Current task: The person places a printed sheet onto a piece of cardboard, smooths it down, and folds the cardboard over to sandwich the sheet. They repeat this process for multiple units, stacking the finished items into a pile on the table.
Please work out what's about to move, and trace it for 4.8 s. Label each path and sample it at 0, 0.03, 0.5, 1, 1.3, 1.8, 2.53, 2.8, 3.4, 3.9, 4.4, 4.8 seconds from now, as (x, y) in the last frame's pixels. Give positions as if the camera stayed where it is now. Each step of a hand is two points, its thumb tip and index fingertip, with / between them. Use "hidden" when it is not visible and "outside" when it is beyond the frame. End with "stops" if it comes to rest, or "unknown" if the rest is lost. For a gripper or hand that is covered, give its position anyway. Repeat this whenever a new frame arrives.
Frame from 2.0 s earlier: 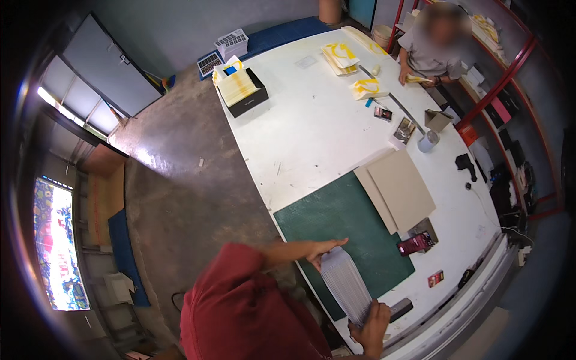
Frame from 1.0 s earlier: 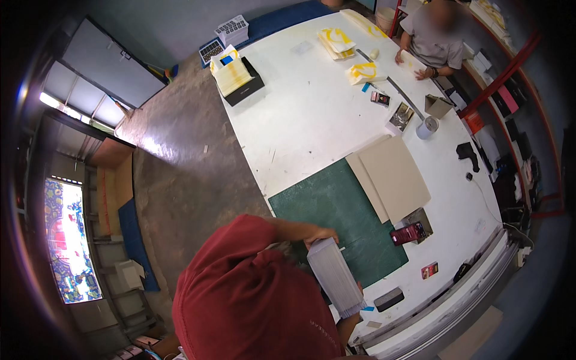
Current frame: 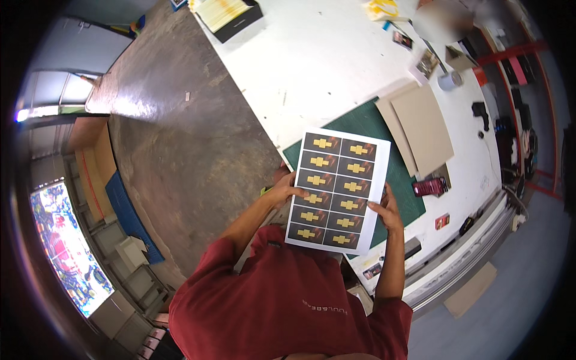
stack of sheets with black and gold logo cards: (337, 192) (333, 189) (295, 139) (282, 74) (282, 72) (279, 72) (288, 68) (288, 68) (288, 68) (288, 68) hidden hidden
left hand: (309, 196)/(314, 175) (304, 194)/(310, 173) (263, 143)/(270, 124) (270, 62)/(273, 61) (265, 58)/(266, 58) (263, 58)/(263, 56) (283, 58)/(277, 35) (222, 94)/(228, 75) (156, 76)/(156, 78) (159, 64)/(159, 70) (163, 10)/(163, 17) outside
right hand: (369, 204)/(379, 179) (365, 201)/(376, 175) (324, 145)/(336, 127) (292, 100)/(303, 97) (284, 95)/(294, 94) (289, 107)/(302, 113) (256, 223)/(255, 221) (213, 208)/(213, 206) (209, 109)/(210, 114) (197, 8)/(204, 10) outside outside

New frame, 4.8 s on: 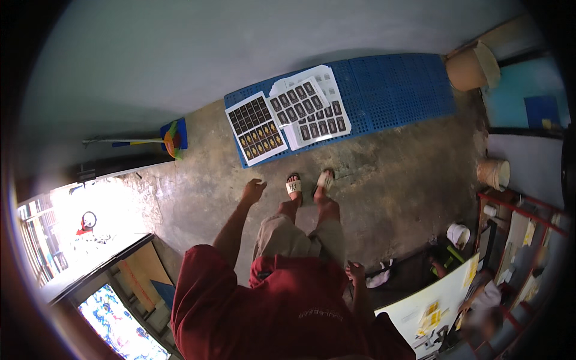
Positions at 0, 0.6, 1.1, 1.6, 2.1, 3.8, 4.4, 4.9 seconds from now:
single small sheet with black labels: (296, 103) (298, 101) (253, 126) (271, 109) stops
thick stack of large sheets with QR codes and black labels: (314, 108) (314, 108) (316, 106) (314, 109) (311, 106) (321, 123) (322, 122) (323, 113)
left hand: (266, 181)/(259, 179) (269, 124)/(270, 125) (249, 153)/(250, 152) (289, 140)/(283, 143) (298, 132)/(295, 134) (289, 103)/(281, 107) (288, 107)/(283, 111) (291, 111)/(289, 110)
right hand: (346, 260)/(345, 263) (339, 150)/(342, 156) (336, 134)/(333, 139) (344, 125)/(354, 126) (339, 122)/(342, 124) (353, 136)/(354, 139) (358, 133)/(354, 135) (356, 129)/(359, 128)

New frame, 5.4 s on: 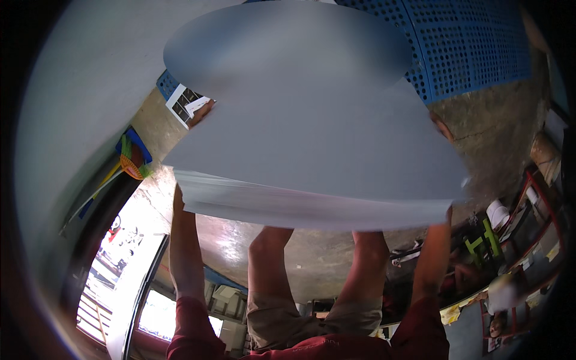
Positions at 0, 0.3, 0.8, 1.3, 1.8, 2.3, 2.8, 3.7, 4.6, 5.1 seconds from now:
thick stack of large sheets with QR codes and black labels: (315, 153) (320, 169) (323, 131) (326, 102) (322, 120) (318, 136) (317, 137) outside (313, 355) (361, 349)
left hand: (204, 177)/(187, 141) (206, 160)/(190, 122) (199, 161)/(172, 98) (192, 139)/(170, 90) (208, 139)/(184, 85) (179, 133)/(177, 109) (176, 106)/(182, 89) outside outside outside/(381, 354)
right hand: (439, 161)/(453, 137) (440, 156)/(456, 128) (432, 120)/(448, 84) (422, 143)/(438, 109) (435, 149)/(459, 101) (444, 120)/(448, 93) (433, 98)/(436, 82) outside (282, 359)/(283, 353) (336, 357)/(335, 351)

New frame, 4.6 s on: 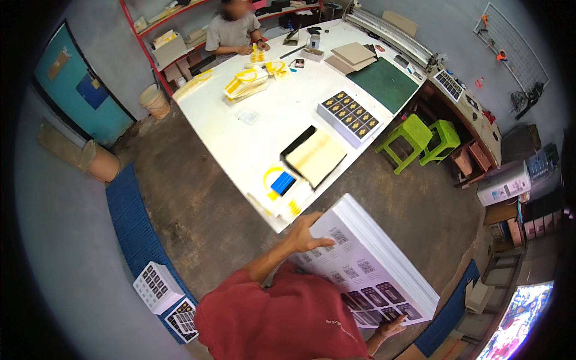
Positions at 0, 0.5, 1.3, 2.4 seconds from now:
thick stack of large sheets with QR codes and black labels: (362, 268) (382, 143) (343, 133) (328, 121)
left hand: (331, 240)/(327, 216) (373, 101)/(357, 101) (336, 93)/(323, 100) (393, 214)/(383, 223)
right hand: (405, 312)/(401, 305) (433, 171)/(425, 177) (384, 134)/(377, 147) (440, 181)/(437, 186)

